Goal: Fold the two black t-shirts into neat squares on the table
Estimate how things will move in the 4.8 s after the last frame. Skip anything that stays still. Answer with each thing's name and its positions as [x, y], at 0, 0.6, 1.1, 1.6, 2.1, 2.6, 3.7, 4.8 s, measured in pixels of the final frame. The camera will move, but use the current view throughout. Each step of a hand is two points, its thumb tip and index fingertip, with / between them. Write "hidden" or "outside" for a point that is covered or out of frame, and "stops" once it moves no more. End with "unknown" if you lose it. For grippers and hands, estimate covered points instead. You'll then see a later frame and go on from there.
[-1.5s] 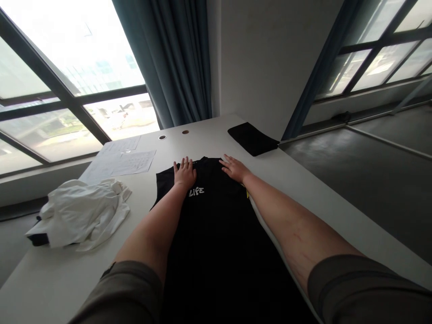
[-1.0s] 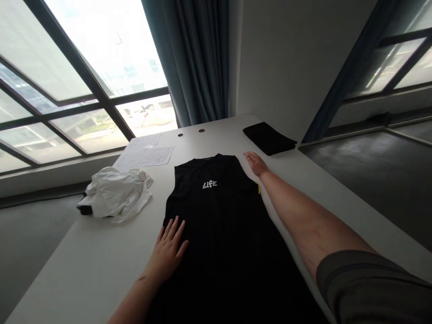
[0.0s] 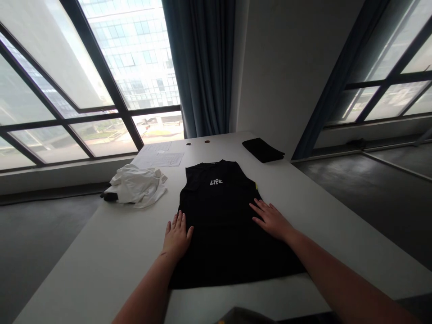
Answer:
black sleeveless t-shirt with white and yellow print: [221, 212] [222, 212] [222, 212] [222, 212] [222, 214] [220, 215] [219, 214] [234, 215]
left hand: [190, 227]/[184, 215] [208, 235]/[207, 217] [210, 250]/[213, 231] [178, 262]/[179, 243] [169, 249]/[169, 247] [170, 251]/[171, 256] [177, 267]/[182, 265] [228, 267]/[231, 253]
right hand: [253, 218]/[250, 204] [243, 237]/[237, 221] [240, 247]/[233, 228] [240, 248]/[234, 229] [211, 198]/[211, 197] [185, 180]/[185, 178] unknown

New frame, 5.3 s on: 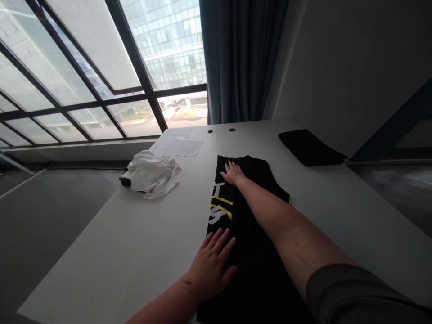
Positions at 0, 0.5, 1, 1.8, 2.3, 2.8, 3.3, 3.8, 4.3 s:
black sleeveless t-shirt with white and yellow print: [248, 227] [247, 225] [245, 222] [248, 225] [243, 222] [246, 223] [237, 222] stops
left hand: [233, 269]/[237, 239] [233, 267]/[234, 235] [232, 265]/[236, 240] [220, 277]/[231, 254] outside outside [258, 317]/[256, 315] outside/[246, 313] [234, 282]/[243, 270]
right hand: [221, 172]/[226, 164] [216, 165]/[219, 159] [218, 161]/[222, 154] [269, 170]/[265, 165] [271, 170]/[264, 167] [265, 166]/[263, 163] [250, 159]/[250, 160] [238, 167]/[242, 160] [246, 169]/[247, 165]

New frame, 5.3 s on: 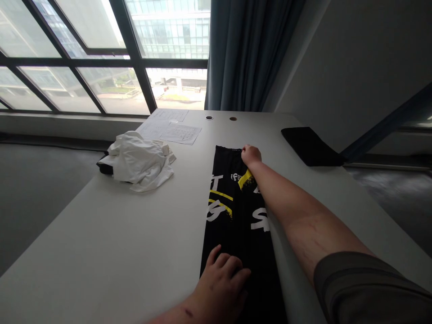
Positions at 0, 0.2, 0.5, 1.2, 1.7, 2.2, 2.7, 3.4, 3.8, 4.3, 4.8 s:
left hand: [245, 293]/[251, 274] [246, 295]/[249, 285] [245, 296]/[248, 285] [245, 297]/[249, 285] [229, 266]/[232, 242] [227, 270]/[232, 246] [217, 236]/[221, 223] [215, 219]/[218, 205] [215, 218]/[218, 204] [216, 218]/[218, 201] [223, 231]/[223, 210]
right hand: [244, 151]/[242, 151] [242, 154]/[242, 153] [242, 152]/[243, 151] [240, 190]/[237, 177] [240, 252]/[237, 226] [245, 278]/[238, 246] [251, 221]/[242, 204] [241, 160]/[239, 154] [234, 164]/[233, 158] [230, 162]/[235, 153] [240, 155]/[239, 151]

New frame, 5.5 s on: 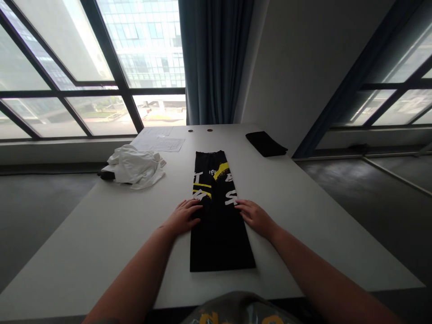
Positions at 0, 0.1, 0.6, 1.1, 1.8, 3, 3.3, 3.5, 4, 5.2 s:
black sleeveless t-shirt with white and yellow print: [216, 199] [216, 199] [216, 202] [217, 203] [218, 198] [215, 192] [214, 193] [215, 199] [217, 213] [217, 210]
left hand: [197, 220]/[203, 207] [192, 231]/[199, 218] [188, 246]/[201, 242] [193, 253]/[205, 249] [194, 210]/[196, 206] [207, 207]/[205, 194] [206, 208]/[204, 196] [206, 216]/[204, 202] [196, 204]/[196, 194] [199, 172]/[198, 166]
right hand: [242, 213]/[233, 208] [246, 223]/[237, 219] [246, 240]/[240, 238] [245, 248]/[234, 247] [240, 208]/[235, 210] [224, 207]/[227, 193] [223, 210]/[227, 196] [224, 218]/[228, 202] [236, 201]/[233, 193] [230, 171]/[228, 166]

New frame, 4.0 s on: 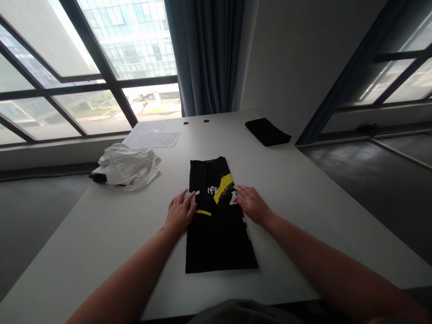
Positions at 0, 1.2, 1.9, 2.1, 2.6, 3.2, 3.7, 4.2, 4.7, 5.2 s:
black sleeveless t-shirt with white and yellow print: [216, 212] [216, 210] [217, 221] [217, 223] [218, 223] [218, 225] [219, 225] [217, 219] [216, 218] [216, 212]
left hand: [193, 204]/[194, 193] [195, 170]/[194, 162] [193, 210]/[200, 208] [197, 210]/[202, 208] [221, 196]/[223, 183] [220, 198]/[224, 188] [208, 190]/[209, 179] [199, 183]/[200, 176] [193, 181]/[191, 182] [190, 177]/[188, 179]
right hand: [236, 198]/[232, 189] [228, 166]/[225, 160] [240, 207]/[234, 208] [235, 205]/[230, 204] [234, 183]/[231, 179] [236, 180]/[231, 182] [225, 186]/[220, 177] [219, 190]/[218, 178] [224, 194]/[224, 181] [224, 187]/[222, 177]

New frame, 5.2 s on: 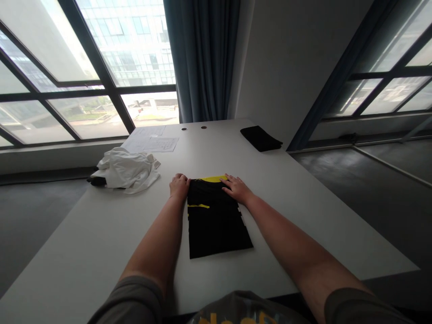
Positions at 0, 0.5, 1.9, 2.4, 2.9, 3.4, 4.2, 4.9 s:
left hand: [190, 180]/[188, 182] [185, 178]/[182, 181] [194, 229]/[202, 227] [188, 204]/[191, 207] [189, 197]/[186, 201] [195, 193]/[197, 193] [211, 197]/[211, 190] [200, 189]/[198, 192]
right hand: [223, 189]/[220, 180] [232, 196]/[225, 188] [243, 223]/[231, 219] [238, 203]/[236, 202] [229, 196]/[229, 190] [211, 200]/[210, 191] [218, 194]/[217, 189] [224, 186]/[228, 190]

